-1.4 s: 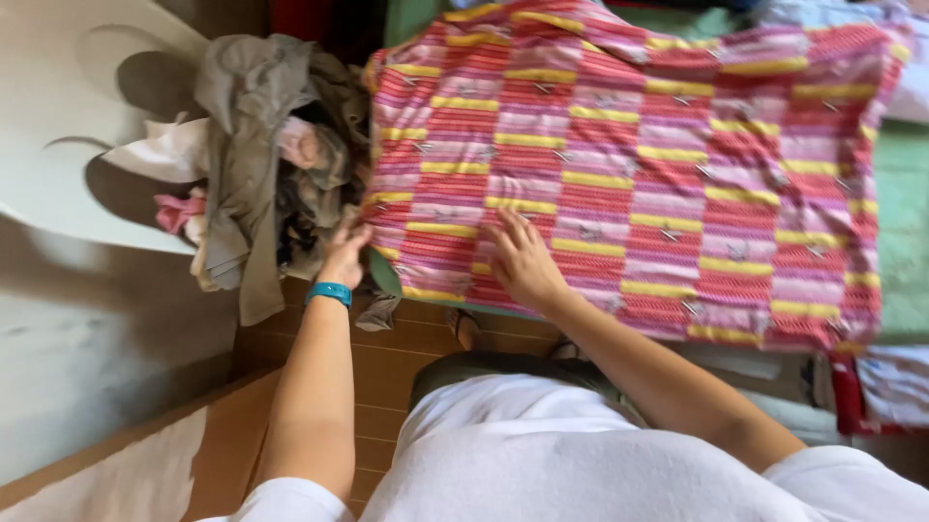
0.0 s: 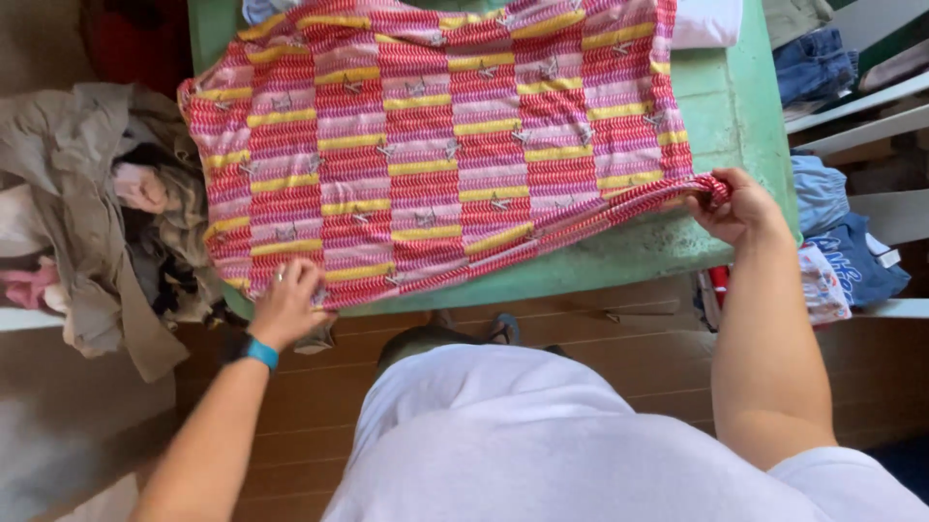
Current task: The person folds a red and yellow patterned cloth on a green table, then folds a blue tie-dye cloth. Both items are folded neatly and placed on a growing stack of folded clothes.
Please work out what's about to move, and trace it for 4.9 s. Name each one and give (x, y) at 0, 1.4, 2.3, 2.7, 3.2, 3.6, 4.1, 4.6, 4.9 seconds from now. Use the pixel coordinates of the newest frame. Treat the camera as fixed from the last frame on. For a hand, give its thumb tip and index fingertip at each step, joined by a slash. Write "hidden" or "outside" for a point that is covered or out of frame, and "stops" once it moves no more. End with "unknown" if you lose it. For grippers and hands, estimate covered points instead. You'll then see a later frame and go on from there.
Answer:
red, pink and yellow patterned top: (436, 152) (454, 103) (464, 149) (470, 150) (488, 157) (489, 171) (488, 157) (492, 154) (493, 151)
left hand: (336, 322)/(320, 277) (269, 172)/(211, 165) (352, 203)/(327, 173) (325, 120)/(286, 93) (317, 77)/(315, 67) (302, 61)/(297, 55) (306, 86)/(274, 86) (279, 73)/(281, 82) (288, 59)/(296, 70)
right hand: (715, 167)/(706, 179) (680, 151)/(716, 153) (600, 171)/(613, 137) (635, 87)/(648, 43) (688, 30)/(698, 22) (732, 8)/(737, 15) (709, 35)/(711, 51) (719, 14)/(721, 20) outside

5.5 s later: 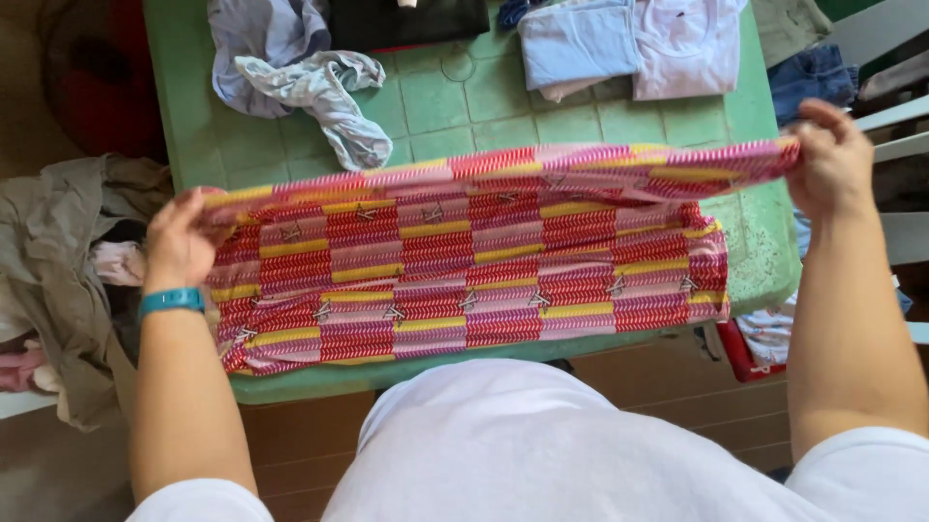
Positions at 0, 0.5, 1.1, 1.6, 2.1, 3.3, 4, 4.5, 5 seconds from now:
red, pink and yellow patterned top: (472, 254) (451, 289) (456, 289) (454, 283) (436, 282) (443, 283) (441, 285) (391, 287) (396, 288)
left hand: (199, 201)/(197, 190) (245, 302)/(227, 295) (252, 243)/(220, 216) (243, 241)/(222, 229) (238, 258)/(198, 245) (383, 259)/(372, 222) (416, 235)/(414, 227) (471, 257)/(458, 233) (467, 274)/(453, 252)
right hand: (802, 122)/(807, 103) (722, 242)/(719, 235) (683, 173)/(695, 178) (676, 154)/(699, 151) (684, 206)/(702, 209) (533, 233)/(533, 197) (616, 237)/(635, 222) (565, 274)/(584, 242) (566, 277)/(587, 252)

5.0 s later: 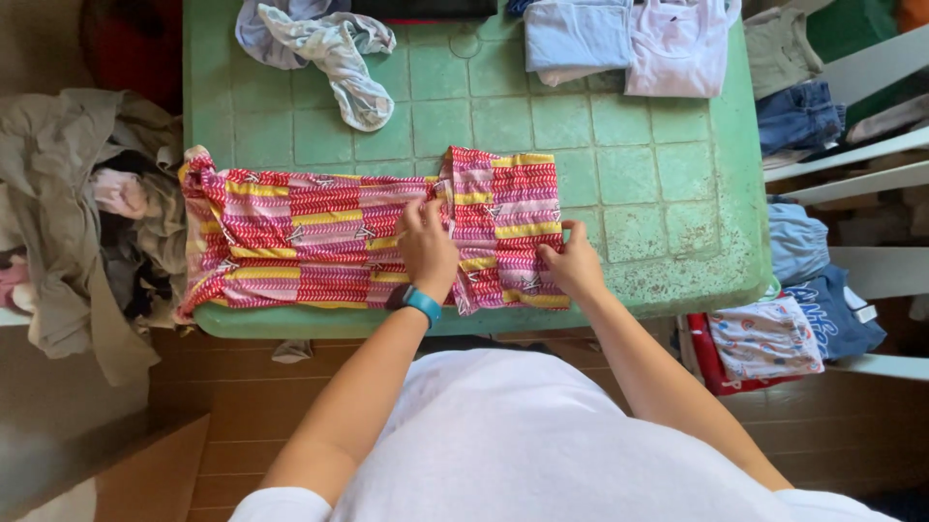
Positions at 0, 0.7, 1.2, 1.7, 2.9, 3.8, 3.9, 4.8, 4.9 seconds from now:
red, pink and yellow patterned top: (377, 239) (355, 243) (310, 240) (404, 238) (309, 193) (336, 241) (337, 242) (325, 246) (327, 249)
left hand: (446, 234)/(436, 211) (451, 213)/(456, 206) (355, 232)/(343, 210) (294, 265)/(279, 234) (247, 146)/(314, 161) (275, 147)/(252, 134) (267, 174)/(258, 166) (255, 225)/(255, 228) (251, 231)/(249, 238)
right hand: (541, 247)/(564, 227) (487, 227)/(501, 218) (412, 240)/(447, 207) (489, 223)/(506, 213) (286, 275)/(258, 241) (398, 219)/(412, 213) (401, 234)/(422, 219) (396, 253)/(392, 250) (402, 252)/(395, 245)

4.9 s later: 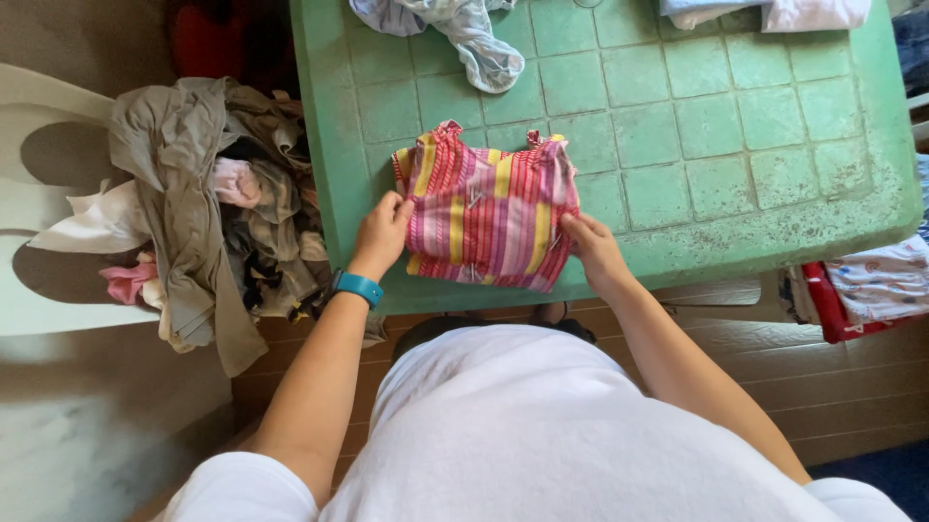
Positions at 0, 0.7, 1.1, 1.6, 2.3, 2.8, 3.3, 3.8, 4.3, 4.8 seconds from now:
red, pink and yellow patterned top: (486, 213) (497, 209) (492, 207) (501, 219) outside outside outside outside outside hidden
left hand: (409, 197)/(402, 205) (445, 134)/(441, 126) (472, 187)/(452, 147) (468, 187)/(413, 170) outside outside outside outside outside (359, 190)/(329, 164)
right hand: (572, 212)/(556, 207) (557, 158)/(569, 152) (516, 209)/(540, 166) (555, 181)/(563, 177) outside outside outside outside outside (386, 163)/(384, 140)

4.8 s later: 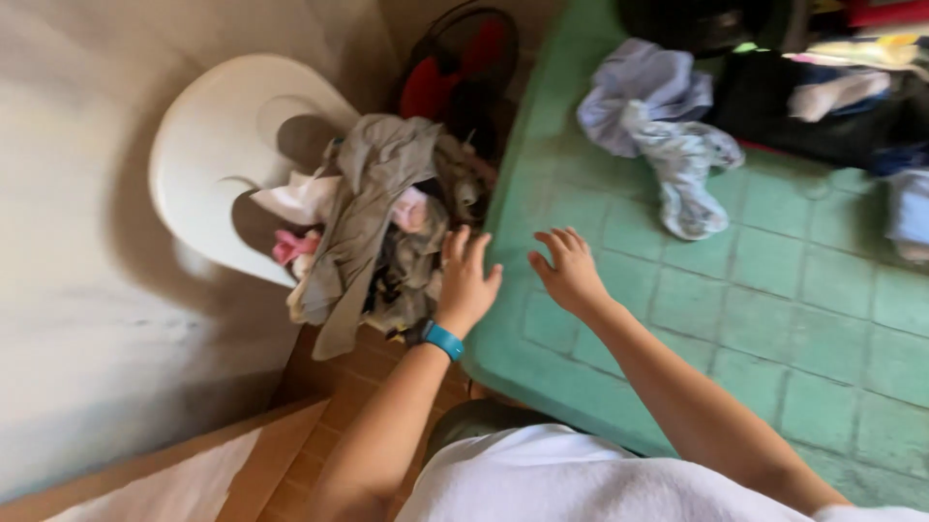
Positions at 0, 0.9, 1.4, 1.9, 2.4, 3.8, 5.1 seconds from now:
blue tie-dye garment: (421, 261) (419, 246) (462, 282) (732, 312) (725, 350) (862, 404) (893, 449)
left hand: (497, 266)/(484, 233) (387, 253)/(399, 257) (441, 268)/(434, 234) (633, 322)/(634, 308) (729, 399)/(701, 359) (694, 342)/(698, 317) (789, 395)/(780, 386)
right hand: (533, 256)/(539, 234) (431, 240)/(432, 236) (486, 233)/(465, 249) (818, 340)/(766, 302) (775, 394)/(774, 378) (835, 387)/(823, 369) (836, 402)/(816, 406)

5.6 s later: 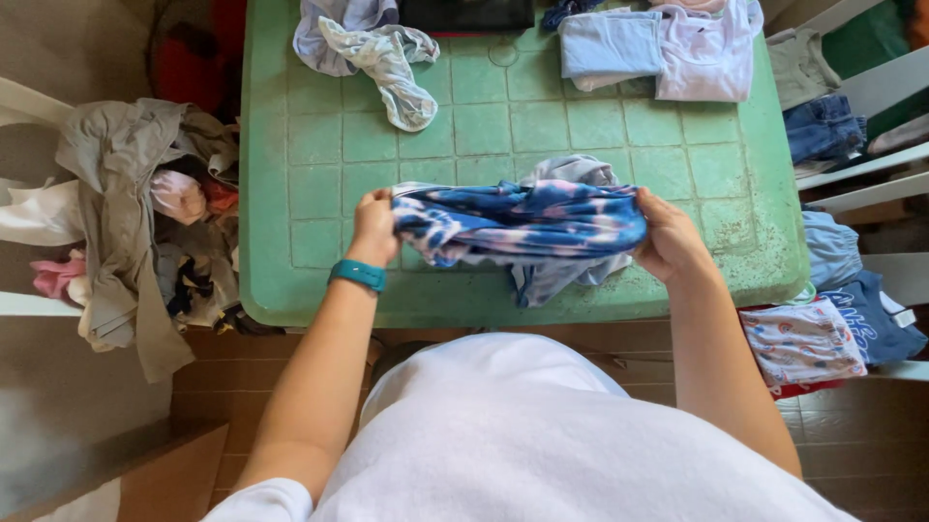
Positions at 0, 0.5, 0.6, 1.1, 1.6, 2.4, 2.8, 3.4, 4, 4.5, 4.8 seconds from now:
blue tie-dye garment: (530, 225) (568, 235) (598, 240) (543, 237) (566, 243) (522, 222) (513, 240) (486, 203) (476, 214) (510, 248) (498, 257)
left hand: (388, 189)/(391, 187) (511, 238)/(478, 198) (511, 226)/(509, 218) (460, 167)/(501, 178) (500, 194)/(530, 200) (374, 186)/(399, 172) (483, 230)/(476, 210) (315, 206)/(314, 198) (404, 193)/(406, 187) (399, 170)/(399, 149) (460, 237)/(462, 226)
right hand: (648, 184)/(622, 194) (657, 190)/(625, 192) (692, 179)/(651, 180) (615, 222)/(608, 206) (627, 226)/(632, 201) (669, 213)/(639, 200) (531, 245)/(546, 222) (651, 239)/(655, 237) (599, 184)/(592, 184) (636, 137)/(644, 122) (509, 242)/(505, 234)

